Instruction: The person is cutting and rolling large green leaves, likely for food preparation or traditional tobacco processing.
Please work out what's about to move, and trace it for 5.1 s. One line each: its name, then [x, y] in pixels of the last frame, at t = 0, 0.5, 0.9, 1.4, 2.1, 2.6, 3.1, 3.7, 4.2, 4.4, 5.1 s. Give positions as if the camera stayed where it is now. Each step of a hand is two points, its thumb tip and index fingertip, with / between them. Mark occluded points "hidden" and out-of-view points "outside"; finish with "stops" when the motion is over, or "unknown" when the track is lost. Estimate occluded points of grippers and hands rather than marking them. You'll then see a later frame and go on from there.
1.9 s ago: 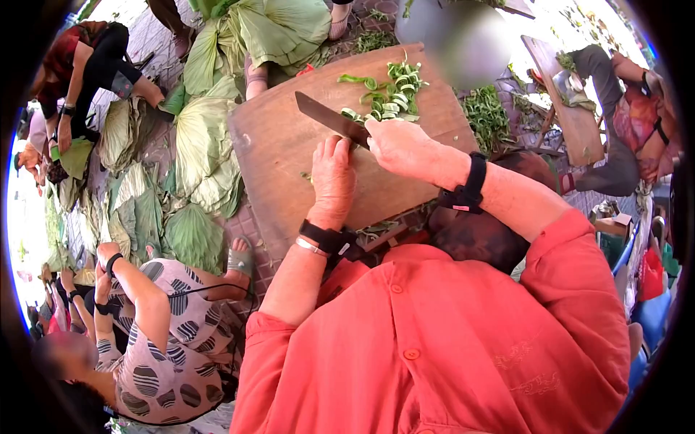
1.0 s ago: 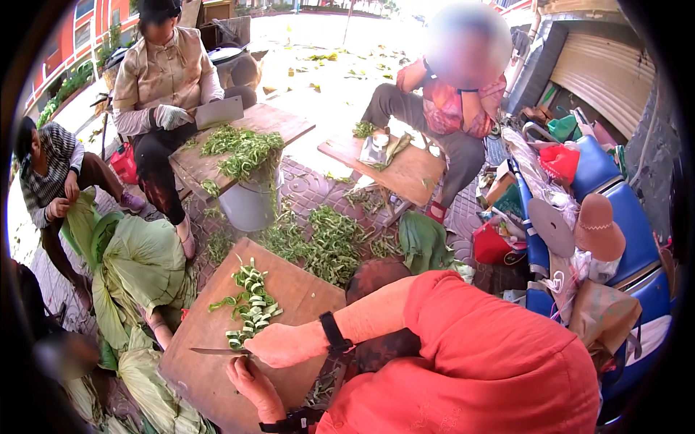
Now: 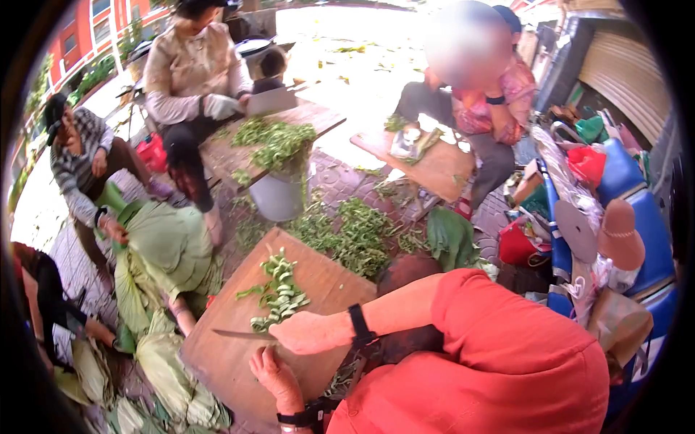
cleaver with wooden handle: [248, 335] [246, 343] [252, 342] [238, 342] [241, 353] [254, 353] [245, 345] [241, 361] [255, 362] [248, 366] [255, 366]
rolled green leaf: [265, 346] [267, 348] [269, 348] [267, 351] [268, 355] [269, 360] [269, 359] [269, 363] [267, 367] stops
left hand: [273, 355]/[271, 349] [276, 356]/[272, 350] [274, 358]/[268, 350] [277, 360]/[272, 353] [275, 361]/[271, 355] [272, 365]/[268, 358] [273, 367]/[269, 360] [273, 368]/[269, 364] [271, 372]/[261, 366] stops
right hand: [286, 342]/[286, 334] [277, 345]/[279, 339] [283, 343]/[287, 337] [267, 344]/[271, 338] [275, 354]/[275, 348] [286, 353]/[287, 345] [269, 348]/[272, 340] [274, 360]/[274, 355] [287, 360]/[289, 354] [284, 364]/[283, 358] [290, 364]/[290, 357]

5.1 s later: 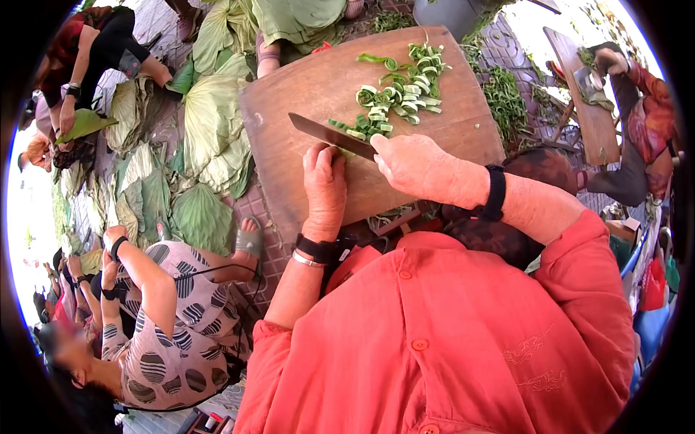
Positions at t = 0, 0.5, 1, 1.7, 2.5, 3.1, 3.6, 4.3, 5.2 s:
cleaver with wooden handle: [338, 138] [340, 116] [331, 140] [341, 80] [335, 138] [337, 138] [322, 125] [318, 140] [332, 140]
left hand: [340, 160]/[335, 150] [339, 162]/[337, 153] [337, 160]/[336, 154] [338, 153]/[344, 139] [350, 169]/[351, 153] [350, 170]/[351, 155] [349, 171]/[352, 153] [349, 176]/[350, 156] [349, 176]/[348, 158]
right hand: [383, 162]/[388, 154] [368, 136]/[377, 133] [374, 166]/[377, 158] [388, 118]/[393, 107] [387, 158]/[383, 149] [391, 159]/[388, 152] [365, 143]/[366, 138] [368, 158]/[369, 151] [374, 158]/[377, 152]

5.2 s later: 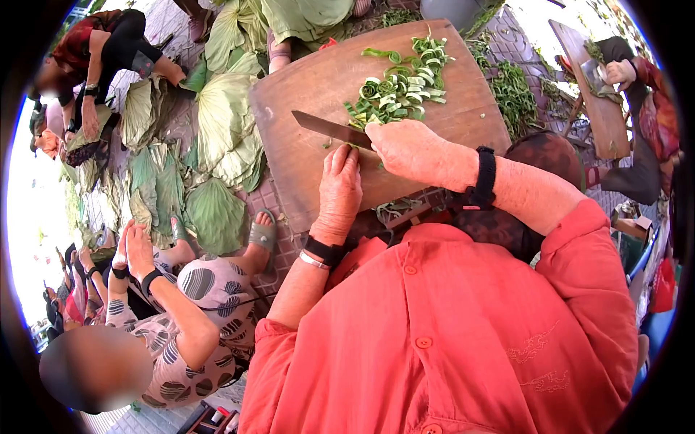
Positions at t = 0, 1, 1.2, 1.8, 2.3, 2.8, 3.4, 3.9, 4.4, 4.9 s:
cleaver with wooden handle: [338, 131] [437, 20] [417, 47] [475, 45] [490, 32] [492, 23] [407, 109] [499, 69] [437, 83] [403, 136]
small heap of sliced leaf strips: [400, 87] [400, 87] [400, 91] [401, 92] [442, 86] [435, 97] [475, 90] hidden hidden hidden
left hand: [356, 167]/[355, 150] [370, 163]/[331, 123] [383, 150]/[345, 104] [396, 134]/[380, 74] [451, 110]/[451, 58] [484, 57]/[469, 45] [339, 56]/[340, 60] [301, 115]/[303, 115] [391, 98]/[391, 92] [307, 129]/[312, 124]
right hand: [379, 148]/[383, 142] [470, 51]/[471, 49] [464, 78]/[461, 73] [522, 77]/[523, 79] [545, 74]/[543, 76] [553, 71]/[548, 73] [466, 146]/[464, 143] [524, 95]/[526, 99] [484, 117]/[487, 117] [447, 150]/[448, 145]

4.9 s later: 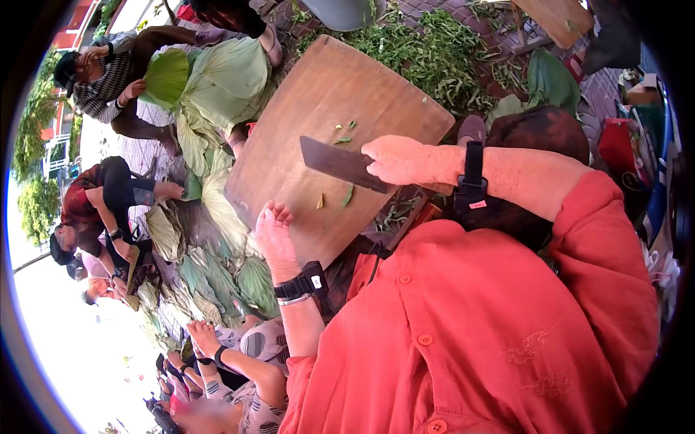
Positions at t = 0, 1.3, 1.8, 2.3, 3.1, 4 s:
cleaver with wooden handle: [347, 166] [345, 206] [403, 49] [346, 148] [353, 144] [353, 144]
large pile of shredded leaves: [426, 56] [426, 56] [426, 56] [426, 56] [426, 56] [430, 29]
left hand: [266, 211]/[270, 202] [270, 214]/[272, 206] [270, 216]/[271, 207] [274, 202]/[274, 195] [297, 166]/[278, 152] unknown
right hand: [370, 169]/[374, 161] [367, 201]/[370, 196] [409, 57]/[409, 61] [369, 147]/[370, 136] [466, 86]/[452, 69] [459, 38]/[455, 40]

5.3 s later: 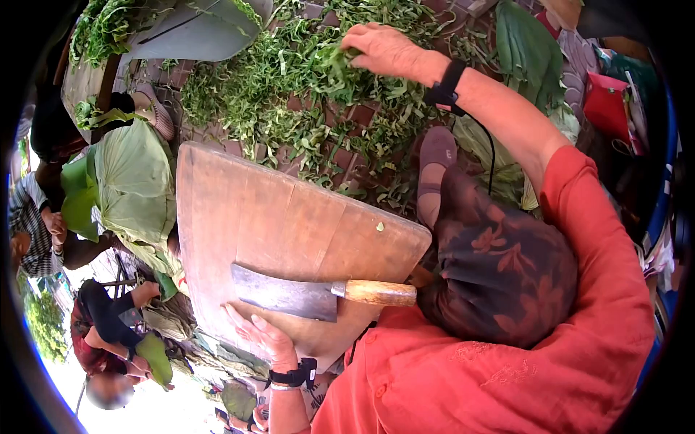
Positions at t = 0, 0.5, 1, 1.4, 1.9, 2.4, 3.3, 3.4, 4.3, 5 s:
large pile of shredded leaves: [326, 81] [331, 76] [338, 75] [342, 67] [343, 71] [349, 66] [364, 59] [358, 62] [342, 63] [339, 66]
right hand: [355, 65]/[346, 47] [360, 144]/[348, 139] [361, 46]/[353, 40] [383, 77]/[370, 42] [379, 93]/[375, 90] [381, 63]/[380, 63] [400, 47]/[390, 40] [397, 43]/[388, 37] [371, 22]/[368, 11] [401, 77]/[398, 69]

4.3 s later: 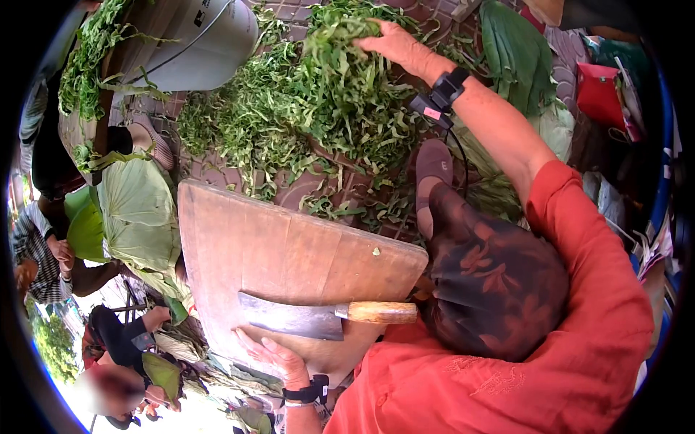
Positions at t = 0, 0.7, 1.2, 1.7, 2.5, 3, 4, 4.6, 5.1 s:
large pile of shredded leaves: [326, 92] [324, 91] [323, 97] [322, 97] [320, 106] [324, 109] [326, 99] [341, 94] [341, 94]
large pale green leaf: [538, 132] [538, 132] [538, 132] [538, 132] [538, 132] [538, 132] [538, 132] [538, 132] [523, 149]
right hand: [354, 42]/[351, 31] [390, 93]/[387, 85] [362, 119]/[355, 117] [374, 85]/[367, 83] [399, 153]/[388, 150] [375, 124]/[364, 119] [372, 103]/[362, 99] [424, 143]/[416, 127] [526, 202]/[529, 207]

